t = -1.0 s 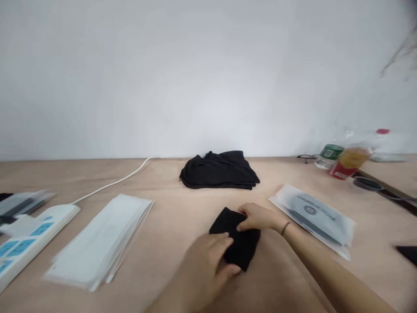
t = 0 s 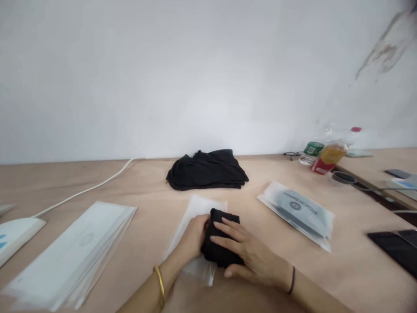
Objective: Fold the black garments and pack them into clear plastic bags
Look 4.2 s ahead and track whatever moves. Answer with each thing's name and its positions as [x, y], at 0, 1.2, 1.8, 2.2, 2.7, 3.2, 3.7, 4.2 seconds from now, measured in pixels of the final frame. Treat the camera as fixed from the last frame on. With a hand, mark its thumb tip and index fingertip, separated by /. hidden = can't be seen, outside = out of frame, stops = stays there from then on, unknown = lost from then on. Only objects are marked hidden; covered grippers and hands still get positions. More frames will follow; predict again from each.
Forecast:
black garment: [222, 237] [203, 236] [196, 245] [196, 246] [268, 218] hidden hidden hidden
black garment: [208, 168] [208, 168] [208, 168] [208, 168] [208, 168] [206, 166] [208, 162] [210, 240]
clear plastic bag: hidden [199, 236] [191, 245] [194, 243] [267, 218] [302, 202] stops
right hand: [229, 275]/[216, 240] [224, 286]/[226, 293] [233, 236]/[234, 245] [203, 285]/[195, 232] [269, 198]/[268, 201] [258, 184]/[255, 178] [252, 161]/[247, 161] [257, 225]/[247, 222]

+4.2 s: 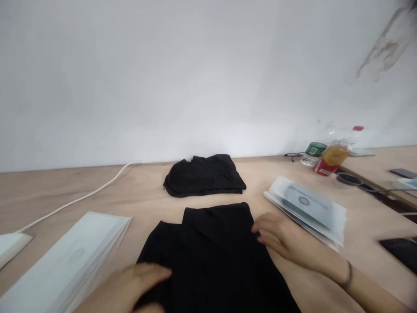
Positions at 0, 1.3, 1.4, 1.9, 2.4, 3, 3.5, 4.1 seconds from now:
black garment: [212, 259] [207, 265] [202, 269] [207, 248] [227, 238] [210, 246] [230, 275] [235, 245]
clear plastic bag: [68, 263] [68, 263] [68, 263] [68, 263] [68, 263] [68, 263] [68, 263] [184, 244]
left hand: [160, 293]/[174, 264] [167, 279]/[170, 260] [161, 268]/[159, 259] [155, 251]/[153, 255] [200, 255]/[202, 238] [236, 291]/[232, 248] [142, 270]/[147, 256] [202, 255]/[206, 256]
right hand: [262, 236]/[251, 232] [258, 252]/[251, 235] [241, 270]/[231, 233] [180, 293]/[183, 239] [216, 265]/[210, 227] [232, 227]/[224, 216] [230, 254]/[224, 244] [242, 228]/[241, 208]

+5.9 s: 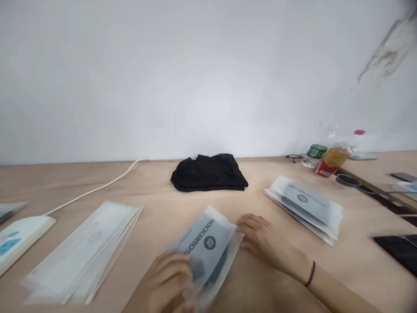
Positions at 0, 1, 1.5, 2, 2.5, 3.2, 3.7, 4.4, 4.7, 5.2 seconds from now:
black garment: [205, 255] [293, 195] hidden hidden hidden hidden hidden hidden hidden hidden
black garment: [209, 172] [209, 172] [208, 168] [212, 170] [213, 242] [211, 241] [210, 244] [214, 232] [225, 231] [232, 227]
clear plastic bag: [203, 252] [291, 194] [288, 183] stops
right hand: [237, 240]/[232, 230] [298, 187]/[297, 182] [254, 181]/[250, 179] [260, 180]/[255, 182] [237, 194]/[231, 191] [242, 203]/[235, 201] [258, 254]/[258, 249] [187, 257]/[191, 218] [197, 255]/[198, 214] [209, 262]/[213, 220]

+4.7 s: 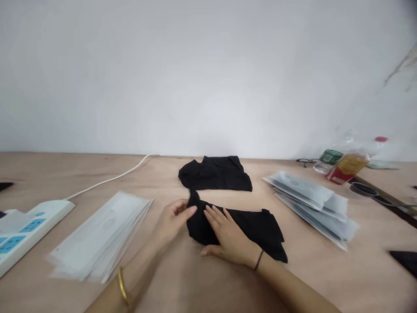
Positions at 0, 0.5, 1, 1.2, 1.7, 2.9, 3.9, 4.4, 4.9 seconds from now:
black garment: [236, 229] [243, 225] [236, 229] [240, 240] [257, 232] [239, 238] [216, 247] [212, 249] [307, 190]
clear plastic bag: [101, 231] [101, 231] [101, 231] [101, 231] [111, 222] [211, 223] [212, 245] [207, 248] [306, 188]
left hand: [197, 211]/[200, 208] [203, 222]/[198, 225] [260, 286]/[257, 245] [253, 306]/[254, 261] [119, 227]/[119, 232] [230, 228]/[229, 241] [200, 298]/[204, 295] [213, 296]/[221, 253] [210, 298]/[223, 264]
right hand: [205, 248]/[207, 210] [217, 257]/[221, 217] [255, 206]/[250, 204] [242, 232]/[239, 220] [260, 222]/[254, 215] [236, 231]/[233, 221] [248, 227]/[245, 232] [217, 248]/[212, 225] [310, 174]/[308, 174]

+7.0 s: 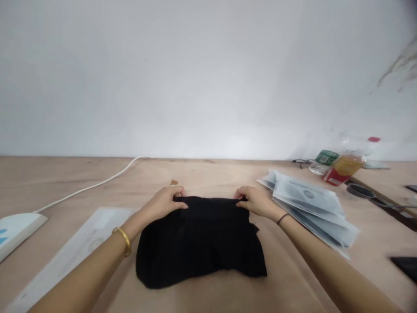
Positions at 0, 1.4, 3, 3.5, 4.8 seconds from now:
black garment: [203, 239] [219, 239] [254, 261] [223, 241] [208, 248]
clear plastic bag: [81, 252] [81, 252] [91, 252] [189, 232] [201, 244]
left hand: [188, 205]/[184, 203] [177, 233]/[180, 220] [124, 246]/[118, 250] [210, 240]/[215, 243] [212, 290]/[208, 282]
right hand: [239, 204]/[236, 204] [190, 267]/[194, 220] [259, 243]/[250, 228] [226, 295]/[213, 246] [233, 256]/[229, 250]

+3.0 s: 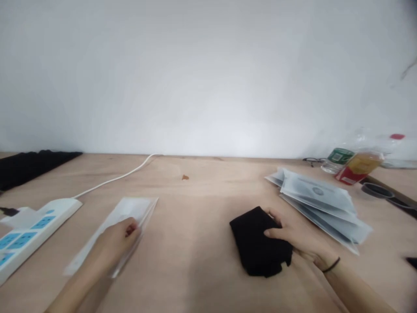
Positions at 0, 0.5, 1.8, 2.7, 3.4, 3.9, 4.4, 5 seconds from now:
black garment: [259, 242] [231, 224] [216, 229] [214, 248] [244, 250] [309, 186] [242, 257] [202, 272]
clear plastic bag: [117, 231] [200, 220] [212, 230] [211, 248] [244, 250] [309, 186] [247, 258] [203, 269]
left hand: [145, 226]/[141, 230] [219, 227]/[223, 229] [222, 265]/[217, 259] [205, 308]/[210, 258] [208, 270]/[216, 246] [208, 261]/[214, 248] [206, 260]/[210, 235] [186, 222]/[183, 237]
right hand: [265, 229]/[256, 217] [234, 271]/[222, 231] [240, 240]/[237, 235] [242, 247]/[233, 224] [249, 218]/[250, 220] [294, 199]/[295, 184] [242, 246]/[241, 225] [226, 245]/[231, 255]

